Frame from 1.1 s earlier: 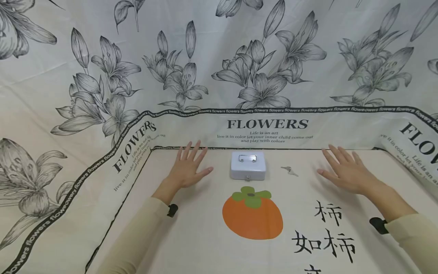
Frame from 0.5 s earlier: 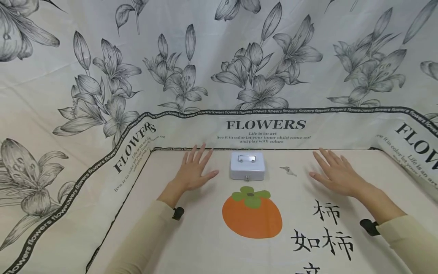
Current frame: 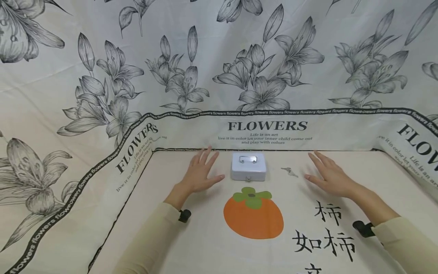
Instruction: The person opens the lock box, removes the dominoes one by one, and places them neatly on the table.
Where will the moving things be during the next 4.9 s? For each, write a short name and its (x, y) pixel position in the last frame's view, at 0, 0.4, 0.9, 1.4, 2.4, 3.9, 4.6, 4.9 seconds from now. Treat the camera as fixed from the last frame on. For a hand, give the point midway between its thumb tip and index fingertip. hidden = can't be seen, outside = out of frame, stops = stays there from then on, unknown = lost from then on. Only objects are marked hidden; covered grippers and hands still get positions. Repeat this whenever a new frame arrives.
right hand: (312, 164) (309, 164) (304, 167) (299, 169) stops

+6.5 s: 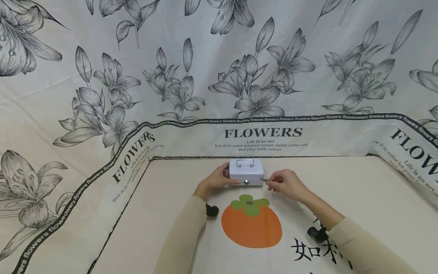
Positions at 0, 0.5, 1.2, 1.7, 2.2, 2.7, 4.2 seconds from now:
small silver keys on a ring: (266, 182) (260, 183) (251, 185) (249, 184) stops
right hand: (273, 184) (267, 187) (259, 189) (254, 188) stops

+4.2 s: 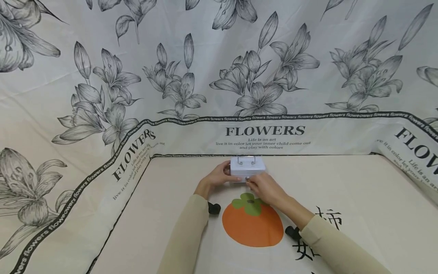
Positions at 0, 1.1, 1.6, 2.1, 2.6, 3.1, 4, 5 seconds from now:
small silver keys on a ring: (248, 181) (248, 184) (249, 185) (248, 186) (248, 187) (246, 194) stops
right hand: (254, 186) (255, 183) (254, 182) (254, 184) (255, 184) (262, 182) (270, 170) (264, 170)

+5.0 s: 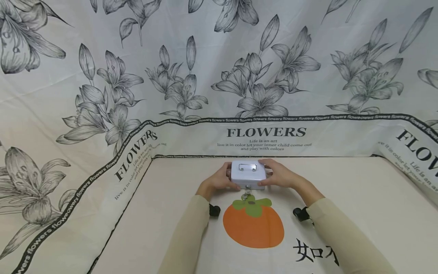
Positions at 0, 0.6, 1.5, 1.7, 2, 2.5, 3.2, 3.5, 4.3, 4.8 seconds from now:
right hand: (265, 171) (265, 172) (265, 167) (264, 165) (265, 162) (266, 153) (269, 151) (269, 150) (270, 151) (269, 154)

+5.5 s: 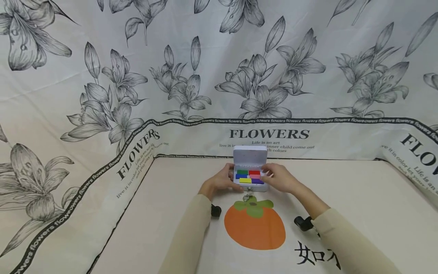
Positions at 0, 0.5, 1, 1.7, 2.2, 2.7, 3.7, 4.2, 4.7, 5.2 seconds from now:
yellow domino: (246, 180) (246, 180) (246, 180) (241, 181) (240, 181) (241, 181) (238, 179) (241, 176) (252, 174) (269, 177)
right hand: (266, 173) (258, 175) (255, 179) (250, 179) (247, 179) (248, 180) (244, 180) (247, 177) (257, 175) (274, 178)

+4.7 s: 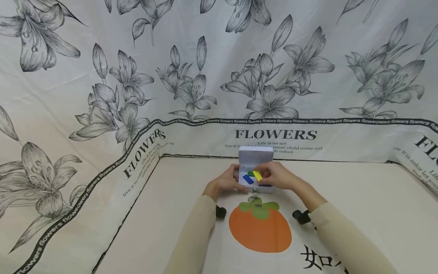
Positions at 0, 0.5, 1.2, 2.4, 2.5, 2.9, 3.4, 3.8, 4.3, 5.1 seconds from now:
yellow domino: (257, 175) (275, 178) (282, 180) (279, 182) (279, 182) (279, 182) hidden hidden hidden hidden
right hand: (263, 176) (280, 179) (286, 181) (286, 181) (286, 180) (275, 174) (261, 175) (257, 178) (253, 178) (251, 180)

